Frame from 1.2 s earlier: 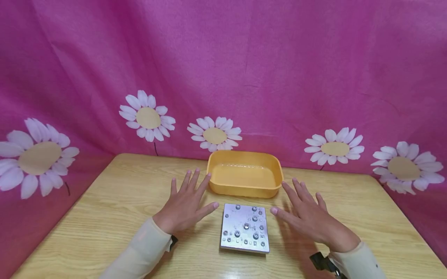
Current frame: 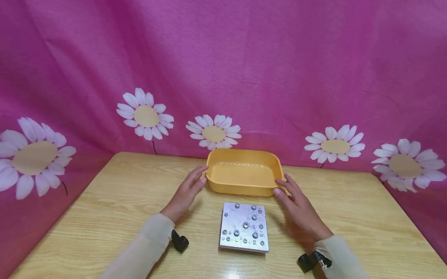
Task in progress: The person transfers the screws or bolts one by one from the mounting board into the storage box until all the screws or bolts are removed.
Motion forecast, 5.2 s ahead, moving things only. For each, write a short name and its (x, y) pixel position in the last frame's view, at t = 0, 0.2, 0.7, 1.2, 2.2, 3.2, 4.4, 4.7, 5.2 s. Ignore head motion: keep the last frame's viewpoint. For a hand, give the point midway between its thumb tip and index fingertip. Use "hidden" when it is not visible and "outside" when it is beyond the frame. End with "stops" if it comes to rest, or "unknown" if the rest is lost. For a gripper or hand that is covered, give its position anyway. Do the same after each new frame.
left hand: (210, 171) (211, 171) (211, 173) (212, 174) (214, 181) stops
right hand: (276, 183) (278, 182) (279, 183) (280, 184) (280, 188) (280, 190) (262, 206) (261, 209) (259, 209)

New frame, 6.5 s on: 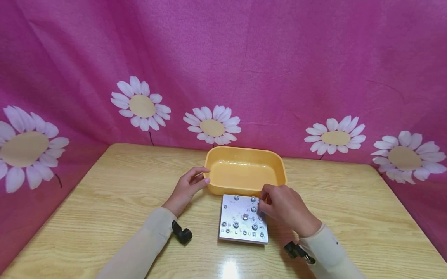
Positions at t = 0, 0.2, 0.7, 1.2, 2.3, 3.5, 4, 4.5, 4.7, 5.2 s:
right hand: (261, 199) (260, 200) (261, 200) (261, 201) (259, 180) (254, 170) (254, 173) (254, 171) (254, 170) (255, 167)

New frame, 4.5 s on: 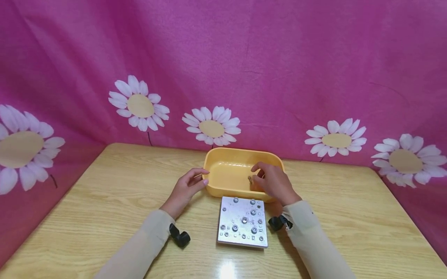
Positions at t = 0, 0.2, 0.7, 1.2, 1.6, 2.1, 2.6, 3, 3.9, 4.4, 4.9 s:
right hand: (253, 173) (253, 172) (255, 169) (261, 177) (262, 196) (262, 214) (260, 218) stops

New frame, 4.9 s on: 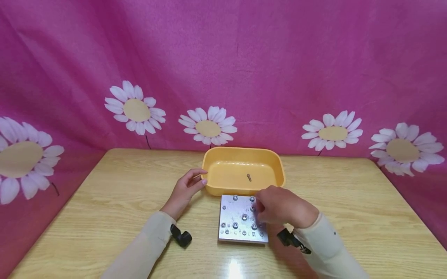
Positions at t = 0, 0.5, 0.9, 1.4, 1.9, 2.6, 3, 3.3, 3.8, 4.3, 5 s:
small metal screw: hidden hidden hidden hidden (260, 216) (260, 215) (260, 215) (259, 214) (256, 205) (253, 189) (252, 178)
right hand: (260, 214) (261, 211) (261, 211) (262, 211) (263, 213) (263, 216) (262, 216) (263, 213) (256, 201) (255, 185) (253, 171)

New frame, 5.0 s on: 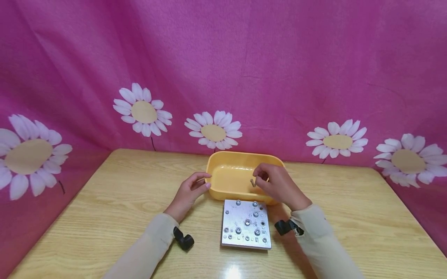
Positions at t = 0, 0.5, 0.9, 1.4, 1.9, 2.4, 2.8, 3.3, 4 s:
right hand: (256, 176) (253, 175) (253, 175) (251, 178) (251, 180) (251, 178) (254, 175) (259, 177) (260, 194)

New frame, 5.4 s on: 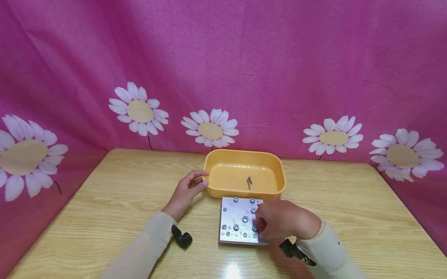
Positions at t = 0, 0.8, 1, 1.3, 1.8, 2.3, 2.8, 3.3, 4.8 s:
small metal screw: (262, 236) (262, 236) (262, 236) (262, 236) (261, 235) (260, 235) (260, 234) (260, 233) (261, 214)
right hand: (263, 231) (265, 232) (265, 233) (265, 232) (264, 231) (263, 230) (262, 229) (261, 225) (260, 210)

